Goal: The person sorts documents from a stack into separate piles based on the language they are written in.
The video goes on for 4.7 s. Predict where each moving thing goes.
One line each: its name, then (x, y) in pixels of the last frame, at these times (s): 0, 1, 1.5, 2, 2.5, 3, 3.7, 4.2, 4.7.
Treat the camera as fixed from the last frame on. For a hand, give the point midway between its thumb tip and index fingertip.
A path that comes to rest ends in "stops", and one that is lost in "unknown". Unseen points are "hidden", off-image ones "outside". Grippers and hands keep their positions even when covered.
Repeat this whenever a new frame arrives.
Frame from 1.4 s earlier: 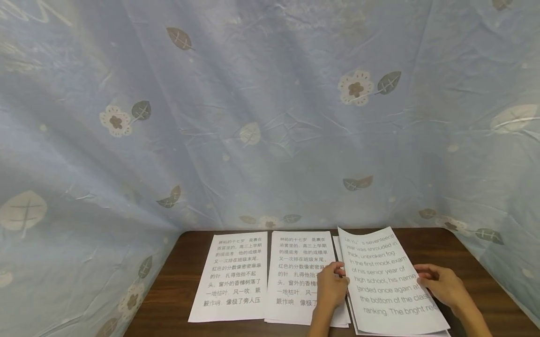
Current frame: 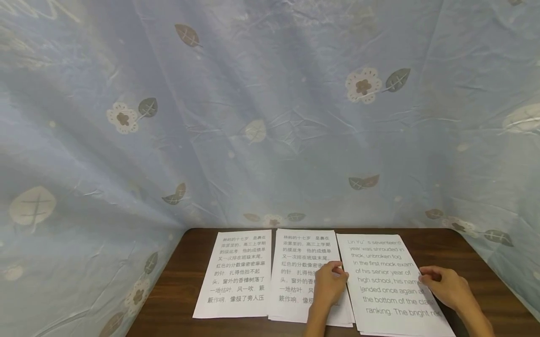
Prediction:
left hand: (344, 267) (322, 264) (307, 263) (289, 260) (277, 259) stops
right hand: (418, 272) (374, 266) (357, 265) (344, 263) (333, 262) (339, 265) stops

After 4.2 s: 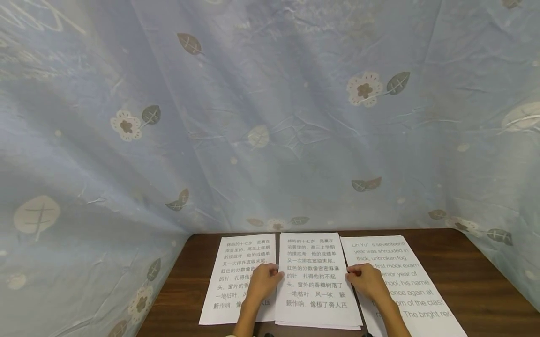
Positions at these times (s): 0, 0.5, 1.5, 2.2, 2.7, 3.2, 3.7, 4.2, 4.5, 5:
white sheet with Chinese text: (314, 276) (314, 275) (314, 274) (307, 271) (297, 271) (283, 271) (270, 272) (257, 274) (250, 274) (243, 274)
left hand: (281, 269) (281, 267) (282, 265) (274, 263) (263, 264) (250, 266) (238, 267) (224, 269) (217, 269) (210, 269)
right hand: (345, 272) (345, 272) (343, 269) (337, 267) (327, 266) (314, 267) (300, 266) (286, 270) (280, 271) (273, 270)

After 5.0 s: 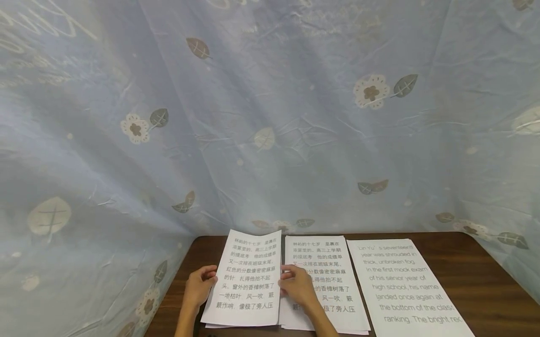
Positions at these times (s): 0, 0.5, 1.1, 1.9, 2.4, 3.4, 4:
left hand: (216, 272) (216, 271) (216, 271) (215, 268) (232, 266) (262, 263) (279, 261)
right hand: (279, 273) (279, 271) (279, 272) (280, 273) (289, 272) (315, 269) (332, 268)

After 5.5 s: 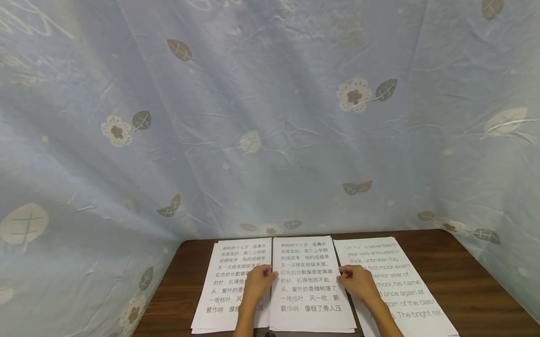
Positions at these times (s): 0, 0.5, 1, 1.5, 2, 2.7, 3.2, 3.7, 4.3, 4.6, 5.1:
white sheet with Chinese text: (307, 281) (307, 280) (307, 279) (306, 278) (300, 275) (279, 275) (267, 278) (256, 279) (245, 279) (240, 281) (239, 281)
left hand: (274, 268) (276, 267) (275, 266) (274, 266) (266, 266) (245, 268) (234, 269) (224, 270) (212, 272) (208, 274) (206, 274)
right hand: (337, 273) (336, 271) (336, 269) (336, 268) (331, 268) (311, 267) (298, 269) (287, 270) (276, 272) (271, 272) (270, 273)

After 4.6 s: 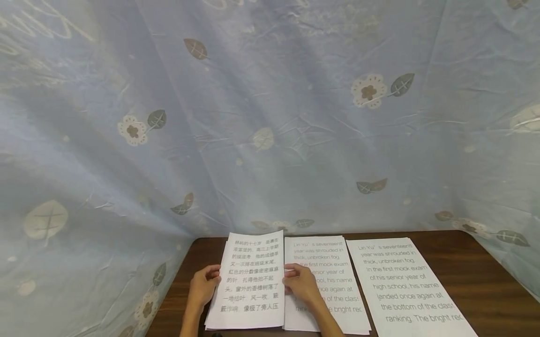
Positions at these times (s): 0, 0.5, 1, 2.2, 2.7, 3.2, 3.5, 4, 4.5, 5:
left hand: (220, 271) (218, 272) (219, 270) (222, 268) (244, 267) (261, 267) (271, 267) (283, 266) (285, 268) (286, 271)
right hand: (283, 271) (282, 272) (282, 270) (289, 270) (307, 268) (320, 267) (327, 267) (342, 268) (352, 273) (351, 276)

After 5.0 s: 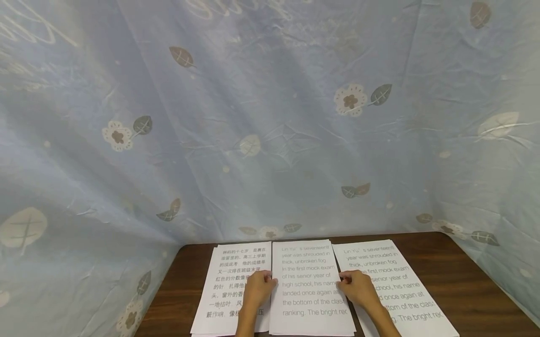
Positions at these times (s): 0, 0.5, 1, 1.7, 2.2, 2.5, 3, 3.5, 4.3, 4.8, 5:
white sheet with English text: (306, 285) (307, 283) (307, 283) (306, 282) (311, 280) (320, 279) (335, 280) (349, 281) (372, 284) (386, 286) (388, 287)
left hand: (274, 275) (275, 273) (275, 271) (274, 270) (278, 270) (285, 271) (299, 271) (312, 273) (334, 275) (346, 277) (348, 277)
right hand: (338, 279) (337, 277) (335, 275) (335, 274) (340, 270) (348, 269) (363, 269) (378, 271) (401, 274) (413, 276) (414, 277)

